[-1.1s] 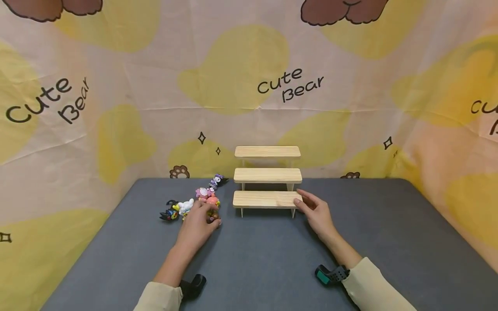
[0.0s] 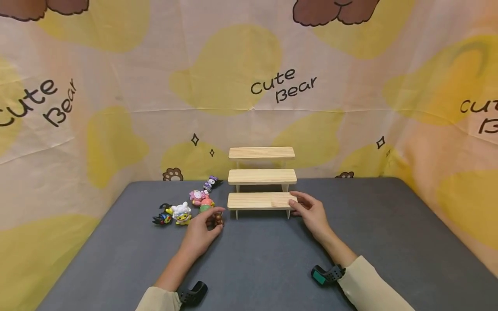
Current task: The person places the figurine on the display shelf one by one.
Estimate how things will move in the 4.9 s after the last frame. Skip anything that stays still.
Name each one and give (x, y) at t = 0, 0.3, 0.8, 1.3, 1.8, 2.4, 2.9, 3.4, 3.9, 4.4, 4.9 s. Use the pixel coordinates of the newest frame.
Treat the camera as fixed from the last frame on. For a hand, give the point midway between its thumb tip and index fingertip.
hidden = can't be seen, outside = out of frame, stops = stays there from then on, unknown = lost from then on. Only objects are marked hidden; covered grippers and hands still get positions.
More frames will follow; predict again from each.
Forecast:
small brown animal figurine: (216, 219) (215, 219) (216, 214) (229, 199) (256, 191) (276, 192) (280, 195) stops
left hand: (220, 218) (220, 218) (221, 214) (231, 197) (259, 189) (279, 190) (284, 194) (283, 193) (273, 184) (244, 180) (215, 181)

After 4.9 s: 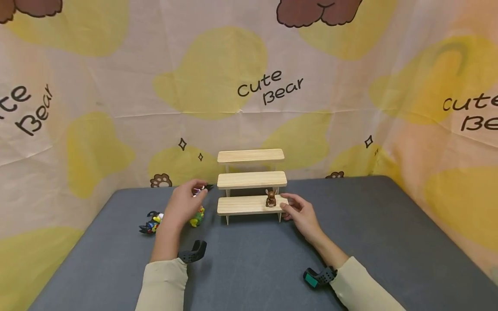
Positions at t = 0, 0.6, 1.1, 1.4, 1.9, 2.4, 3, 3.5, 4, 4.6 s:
pink and green figurine: (198, 216) (200, 213) (202, 210) (203, 209) (208, 202) (211, 193) (226, 189) (237, 187) (244, 191) (245, 192)
left hand: (204, 186) (204, 200) (204, 207) (207, 203) (209, 194) (212, 184) (225, 182) (235, 182) (242, 186) (243, 186)

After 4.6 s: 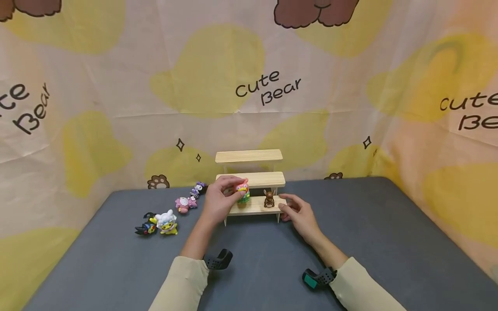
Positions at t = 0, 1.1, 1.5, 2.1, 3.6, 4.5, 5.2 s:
left hand: (241, 187) (241, 188) (244, 189) (243, 195) (195, 186) (188, 197) (187, 203)

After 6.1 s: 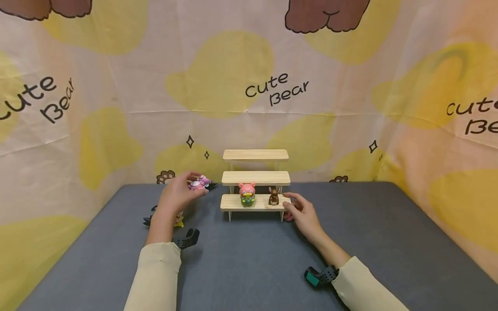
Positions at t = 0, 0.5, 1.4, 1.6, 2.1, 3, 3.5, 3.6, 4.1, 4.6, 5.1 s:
pink and lilac figurine: (198, 184) (208, 177) (222, 176) (221, 175) (221, 174) (221, 170) (228, 172) (229, 172) (239, 171) (243, 172) (255, 171)
left hand: (200, 183) (209, 176) (223, 173) (220, 171) (217, 170) (217, 166) (225, 168) (226, 169) (239, 170) (244, 168) (257, 168)

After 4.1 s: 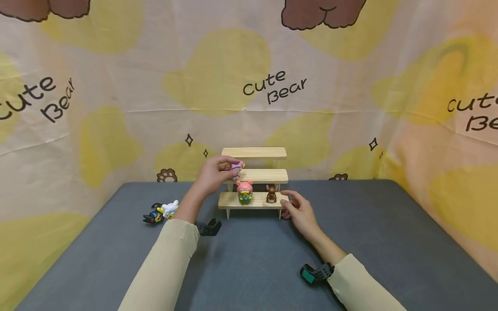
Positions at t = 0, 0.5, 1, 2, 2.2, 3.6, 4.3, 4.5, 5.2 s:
pink and lilac figurine: (237, 169) (240, 170) (253, 169) (270, 170) stops
left hand: (236, 168) (242, 166) (254, 166) (273, 166) (273, 165) (178, 184) (168, 201) (167, 203) (174, 209)

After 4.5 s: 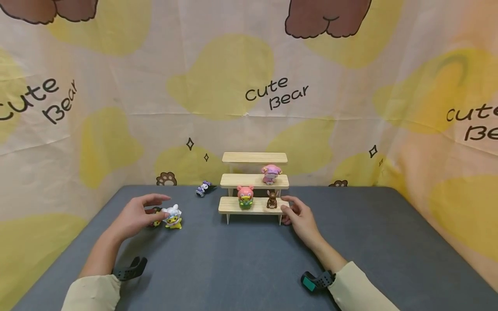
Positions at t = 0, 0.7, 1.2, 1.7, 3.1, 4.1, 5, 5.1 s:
white and yellow figurine: (173, 217) (173, 217) (175, 216) (178, 215) (206, 199) (228, 181) (245, 167) (245, 168)
left hand: (167, 207) (173, 213) (176, 211) (181, 212) (205, 195) (228, 176) (245, 163) (245, 164)

